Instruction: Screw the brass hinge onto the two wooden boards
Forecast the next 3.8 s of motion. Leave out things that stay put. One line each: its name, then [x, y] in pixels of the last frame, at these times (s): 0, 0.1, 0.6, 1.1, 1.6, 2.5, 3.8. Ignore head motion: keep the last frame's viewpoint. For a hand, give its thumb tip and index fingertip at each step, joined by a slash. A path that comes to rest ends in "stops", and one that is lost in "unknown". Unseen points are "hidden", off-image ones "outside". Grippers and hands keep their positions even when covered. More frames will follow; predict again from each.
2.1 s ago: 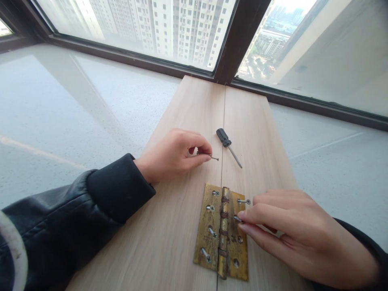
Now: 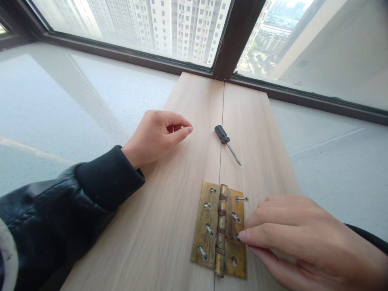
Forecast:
left hand: [190, 129]/[191, 132] [191, 129]/[192, 132] [192, 131]/[192, 133] [192, 131]/[192, 134] [191, 132]/[191, 134] [192, 133]/[193, 134] [198, 153]/[191, 154]
right hand: [258, 233]/[238, 249] [253, 233]/[249, 253] [258, 236]/[239, 254] [255, 235]/[243, 251] [250, 235]/[244, 250] [254, 235]/[239, 247] [245, 237]/[254, 255]

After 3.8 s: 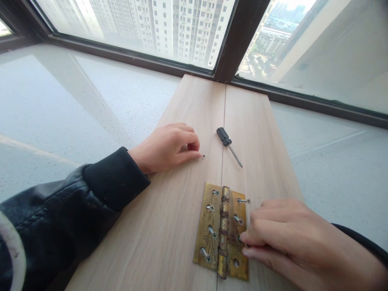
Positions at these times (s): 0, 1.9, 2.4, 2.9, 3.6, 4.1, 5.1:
black-handled screwdriver: [228, 145] [228, 145] [228, 145] [228, 145] [228, 145] [228, 145] [283, 161]
silver screw: [201, 155] hidden hidden hidden [236, 263] [239, 267] [239, 267]
left hand: [201, 154]/[193, 155] [208, 142]/[190, 153] [207, 143]/[189, 153] [207, 143]/[189, 153] [207, 144]/[189, 154] [208, 143]/[184, 152] [207, 144]/[181, 150]

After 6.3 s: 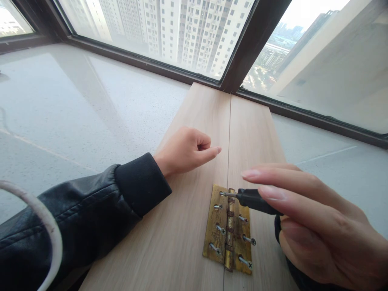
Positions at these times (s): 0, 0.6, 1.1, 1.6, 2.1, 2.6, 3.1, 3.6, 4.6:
right hand: [275, 214]/[255, 197] [287, 212]/[252, 182] [289, 214]/[250, 178] [277, 210]/[256, 177] [272, 223]/[263, 185] [263, 216]/[259, 186] [267, 237]/[258, 194] [266, 217]/[266, 193] [286, 227]/[252, 200]

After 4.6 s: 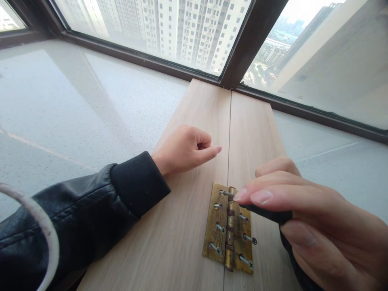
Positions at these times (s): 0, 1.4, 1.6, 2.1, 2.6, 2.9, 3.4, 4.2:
black-handled screwdriver: [251, 207] [253, 205] [254, 206] [252, 211] [251, 209] [250, 208] [250, 206] [246, 218]
left hand: [219, 149]/[195, 154] [218, 148]/[194, 153] [218, 149]/[195, 154] [192, 121]/[172, 129] [183, 121]/[169, 128] stops
right hand: [290, 230]/[254, 202] [270, 234]/[267, 203] [265, 234]/[260, 200] [263, 243]/[261, 206] unknown

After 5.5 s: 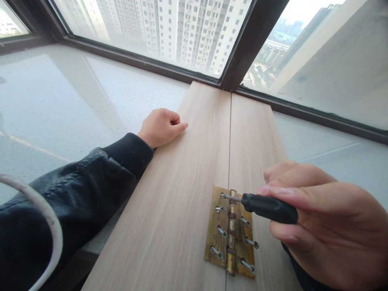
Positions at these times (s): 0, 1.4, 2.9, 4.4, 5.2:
right hand: [273, 224]/[274, 192] [263, 206]/[259, 187] unknown

